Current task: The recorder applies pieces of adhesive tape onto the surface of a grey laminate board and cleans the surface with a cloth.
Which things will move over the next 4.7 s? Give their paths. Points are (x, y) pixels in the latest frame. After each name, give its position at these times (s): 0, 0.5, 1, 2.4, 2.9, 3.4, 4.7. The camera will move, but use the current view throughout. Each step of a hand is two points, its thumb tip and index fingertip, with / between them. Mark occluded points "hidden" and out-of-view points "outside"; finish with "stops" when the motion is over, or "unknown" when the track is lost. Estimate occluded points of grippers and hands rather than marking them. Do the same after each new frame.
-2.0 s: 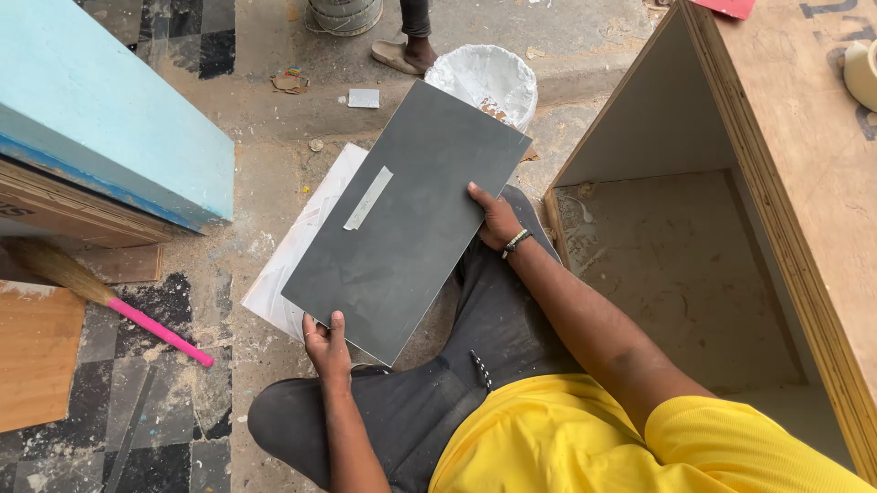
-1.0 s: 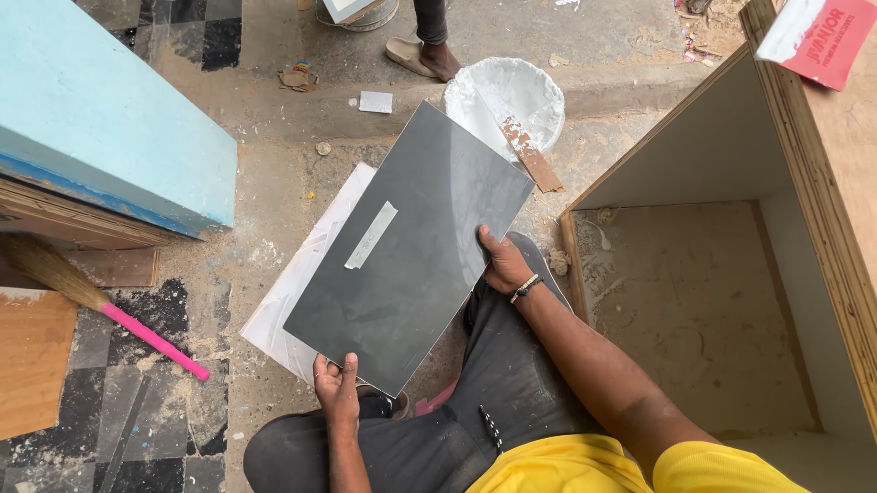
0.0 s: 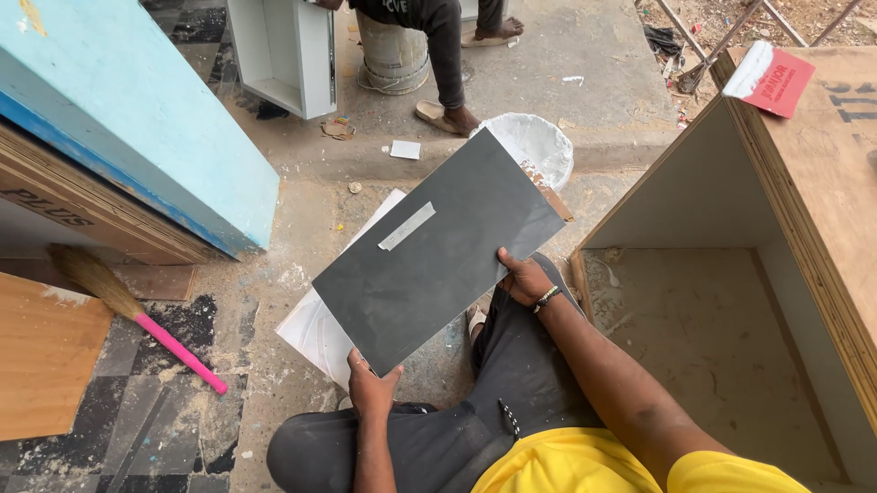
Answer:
grey laminate board with tape strip: (438, 252) (408, 246) (385, 246) (377, 251) stops
left hand: (402, 367)/(354, 347) (389, 370)/(337, 358) (375, 361)/(326, 352) (363, 371)/(320, 371) (366, 368)/(320, 366) stops
right hand: (503, 248)/(490, 252) (473, 235)/(464, 236) (444, 219)/(438, 221) (447, 203)/(440, 208) (444, 203)/(439, 213) (444, 205)/(442, 210) (449, 203)/(446, 209)

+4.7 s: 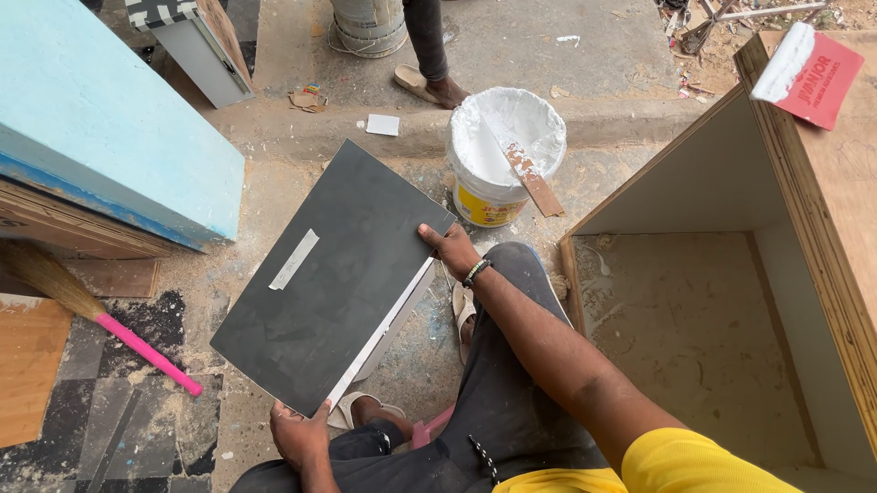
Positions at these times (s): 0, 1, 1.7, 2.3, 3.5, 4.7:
left hand: (330, 404)/(283, 401) (336, 405)/(294, 402) (338, 404)/(294, 403) (340, 402)/(293, 401) (339, 401)/(297, 402) (335, 405)/(299, 408)
right hand: (422, 226)/(420, 228) (414, 229)/(414, 231) (416, 228)/(417, 227) (414, 226)/(416, 228) (415, 248)/(438, 202) (432, 240)/(438, 221)

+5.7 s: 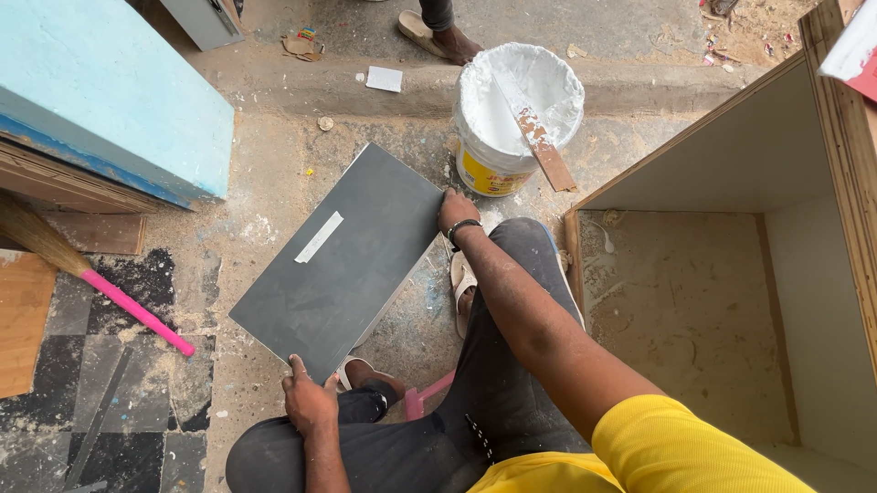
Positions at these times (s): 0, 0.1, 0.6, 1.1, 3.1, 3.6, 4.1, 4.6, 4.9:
grey laminate board with tape strip: (341, 263) (341, 262) (338, 262) (336, 260) (361, 263) stops
crumpled white cloth: hidden hidden hidden hidden hidden hidden (323, 79) (358, 275) (355, 266)
left hand: (336, 379)/(288, 358) (337, 377)/(289, 357) (337, 375)/(287, 358) (335, 374)/(286, 357) (386, 319)/(352, 298) (391, 322)/(360, 304) (370, 340)/(357, 331) (316, 377)/(309, 375) (351, 239)/(335, 230)

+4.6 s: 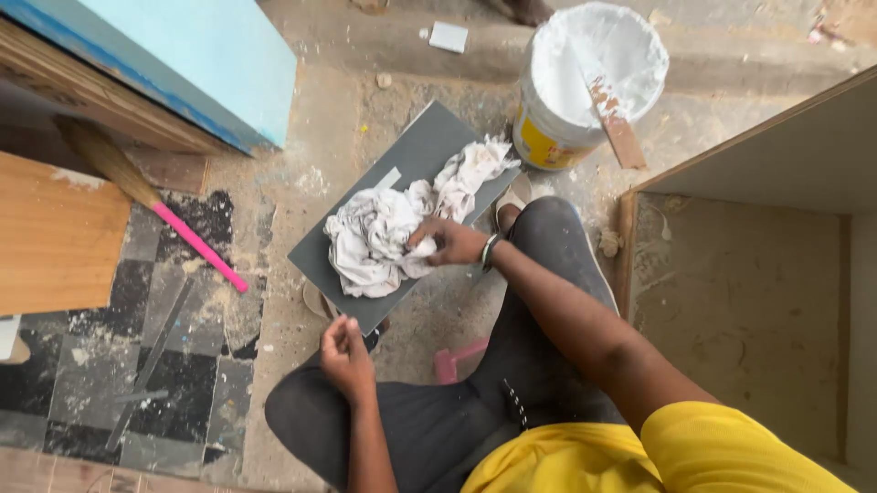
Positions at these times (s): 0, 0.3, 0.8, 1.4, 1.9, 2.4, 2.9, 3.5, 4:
grey laminate board with tape strip: (404, 222) (404, 222) (397, 203) (391, 210) (396, 226) (394, 221) stops
left hand: (353, 319)/(347, 317) (397, 192)/(383, 182) (421, 165)/(390, 140) (397, 155)/(365, 127) (381, 333)/(332, 313) (374, 325)/(344, 308) (372, 324)/(343, 307) (371, 323)/(344, 305) (363, 309)/(327, 307)
right hand: (428, 257)/(411, 240) (499, 183)/(502, 181) (499, 193)/(508, 193) (493, 189)/(509, 185) (496, 177)/(512, 163) (493, 174)/(505, 162) (493, 174)/(504, 162) (495, 177)/(506, 165) (425, 187)/(442, 153)

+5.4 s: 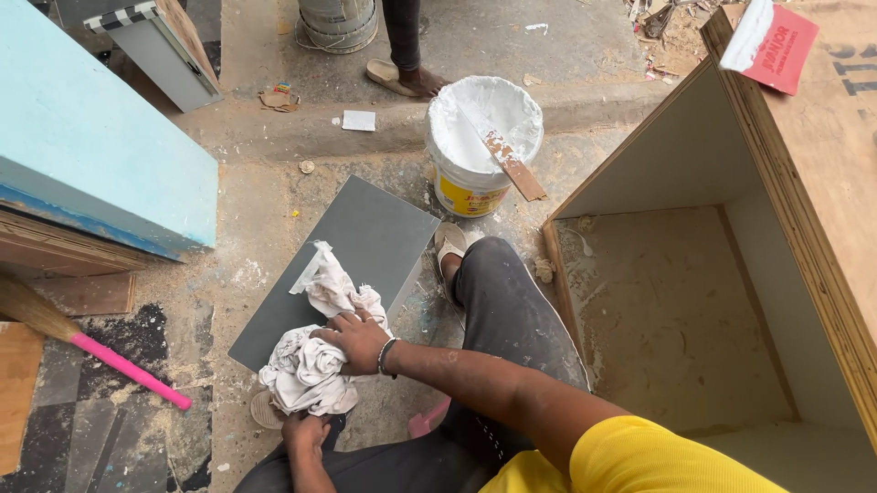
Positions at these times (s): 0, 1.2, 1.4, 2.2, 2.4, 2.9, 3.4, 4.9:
grey laminate board with tape strip: (336, 290) (359, 273) (359, 270) (343, 279) (354, 272) (331, 275) (337, 279) (326, 257)
crumpled white cloth: (319, 349) (338, 268) (306, 342) (384, 219) (348, 322) (440, 187) (328, 341) hidden
left hand: (322, 405)/(314, 402) (346, 382)/(342, 391) (349, 387)/(339, 394) (341, 381)/(337, 392) (341, 387)/(333, 398) (333, 379)/(320, 393) (342, 388)/(311, 391) (365, 324)/(362, 318)
right hand: (346, 372)/(313, 332) (346, 296)/(333, 253) (322, 356)/(296, 319) (389, 236)/(391, 208) (364, 343)/(344, 301) (448, 189)/(459, 161) (347, 367)/(325, 332) (605, 163)/(601, 130)

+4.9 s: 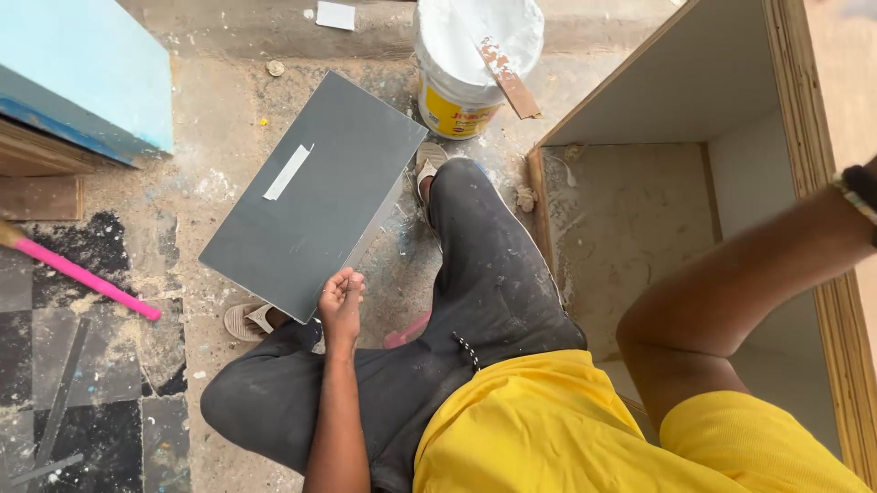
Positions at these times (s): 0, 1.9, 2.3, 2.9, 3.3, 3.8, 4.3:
grey laminate board with tape strip: (312, 196) (312, 196) (319, 203) (334, 203) (330, 211) (332, 217) (324, 207)
left hand: (355, 275)/(351, 268) (328, 322)/(273, 324) (311, 323)/(284, 316) (314, 333)/(292, 322) (320, 336)/(286, 326) (317, 341)/(288, 330) (316, 332)/(283, 323)

